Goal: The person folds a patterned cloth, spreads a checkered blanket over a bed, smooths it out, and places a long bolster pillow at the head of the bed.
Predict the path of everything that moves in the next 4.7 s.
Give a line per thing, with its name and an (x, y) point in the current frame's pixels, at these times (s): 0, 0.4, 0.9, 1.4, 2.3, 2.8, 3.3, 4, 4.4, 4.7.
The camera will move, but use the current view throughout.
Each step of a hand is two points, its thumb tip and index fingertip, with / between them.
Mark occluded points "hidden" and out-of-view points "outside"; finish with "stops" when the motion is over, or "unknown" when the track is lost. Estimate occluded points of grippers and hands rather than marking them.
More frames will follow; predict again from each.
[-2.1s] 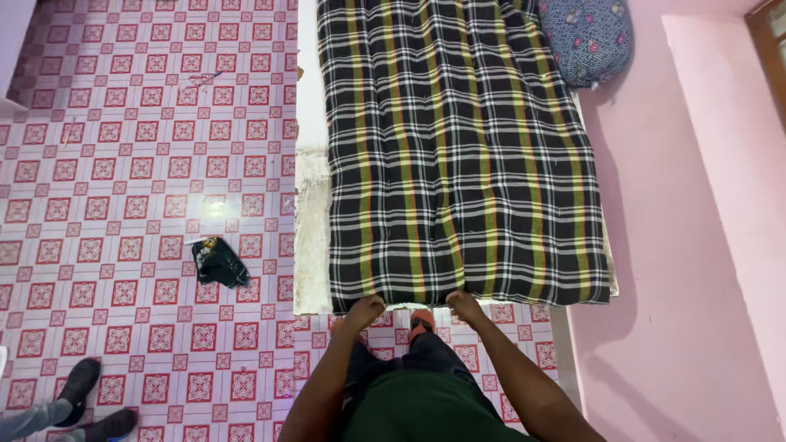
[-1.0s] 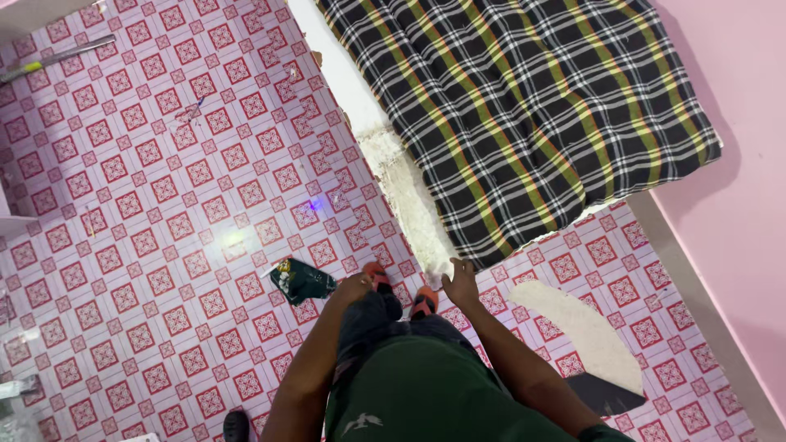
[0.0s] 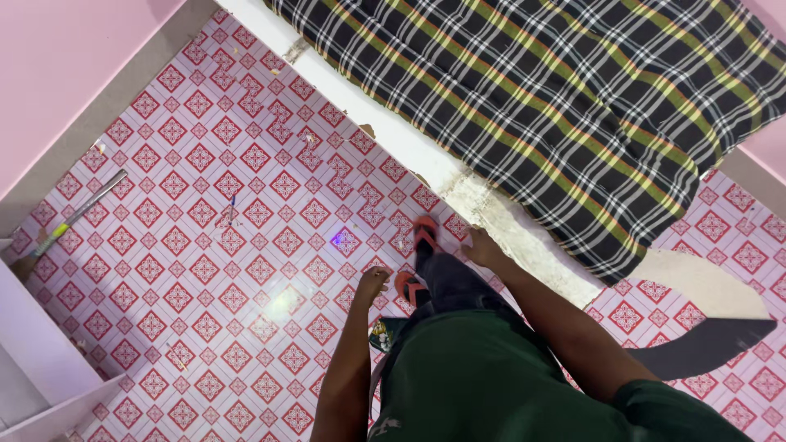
black and yellow checkered mattress: (553, 80) (553, 80) (469, 36) outside (438, 6) (454, 29) stops
blue patterned bolster pillow: outside outside outside outside outside outside outside (382, 6) (388, 53) (383, 35)
left hand: (391, 267)/(392, 267) (350, 187)/(354, 188) (347, 124)/(349, 129) (355, 37)/(358, 39) outside outside outside outside outside/(335, 8) outside/(337, 1)
right hand: (455, 243)/(462, 223) (424, 175)/(433, 162) (439, 102)/(436, 110) (395, 62)/(386, 92) outside outside outside outside outside/(418, 7) outside

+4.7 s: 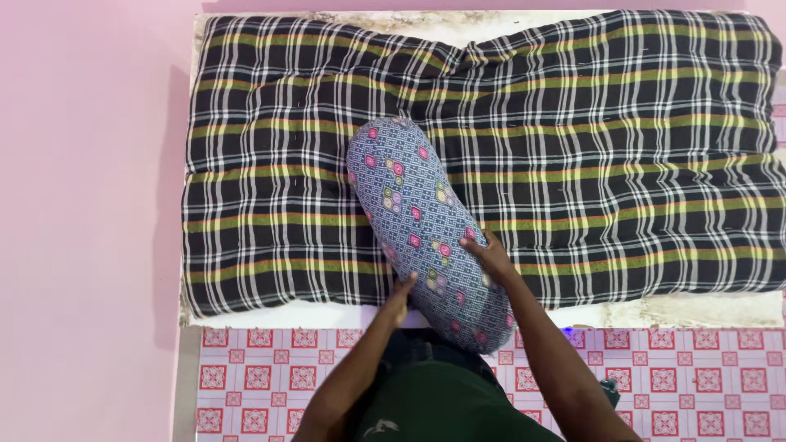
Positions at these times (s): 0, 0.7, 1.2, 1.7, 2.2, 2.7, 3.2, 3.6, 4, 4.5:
black and yellow checkered mattress: (485, 172) (485, 172) (485, 172) (485, 172) (485, 172) (485, 172) (485, 172) (485, 172) (460, 179) (455, 168)
blue patterned bolster pillow: (427, 233) (250, 165) (224, 154) (241, 149) (226, 152) (228, 147) (208, 142) (228, 144) (234, 142) (242, 142)
left hand: (416, 272)/(414, 267) (232, 230)/(231, 205) (251, 239)/(214, 213) (257, 224)/(231, 204) (224, 236)/(201, 231) (235, 244)/(195, 232) (282, 215)/(270, 182) (277, 172)/(254, 136) (281, 161)/(259, 136) (289, 159)/(265, 134)
right hand: (462, 241)/(473, 233) (316, 182)/(323, 185) (261, 230)/(277, 196) (263, 227)/(267, 199) (234, 230)/(274, 206) (271, 239)/(303, 229) (318, 236)/(343, 223) (343, 182)/(365, 158) (324, 133)/(351, 105) (329, 138)/(352, 107)

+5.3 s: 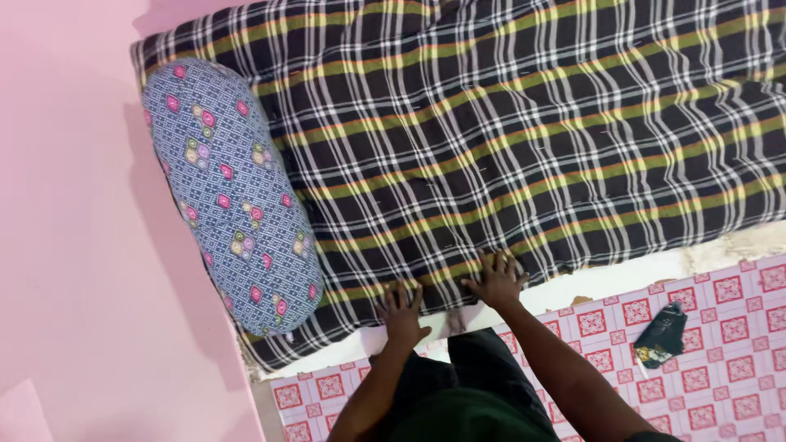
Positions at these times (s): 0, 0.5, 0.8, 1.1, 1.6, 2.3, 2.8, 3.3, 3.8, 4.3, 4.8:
black and yellow checkered mattress: (491, 135) (502, 138) (505, 149) (499, 144) (499, 144) (499, 144) (648, 108) (759, 71) outside hidden hidden
left hand: (429, 328)/(420, 283) (435, 326)/(422, 287) (440, 322)/(423, 288) (468, 352)/(453, 332) (542, 337)/(528, 319) (727, 300)/(719, 286) outside outside outside outside outside
right hand: (459, 279)/(480, 246) (487, 320)/(492, 273) (505, 301)/(513, 276) (537, 342)/(539, 329) (614, 345)/(605, 335) (749, 321)/(736, 311) outside outside outside outside outside

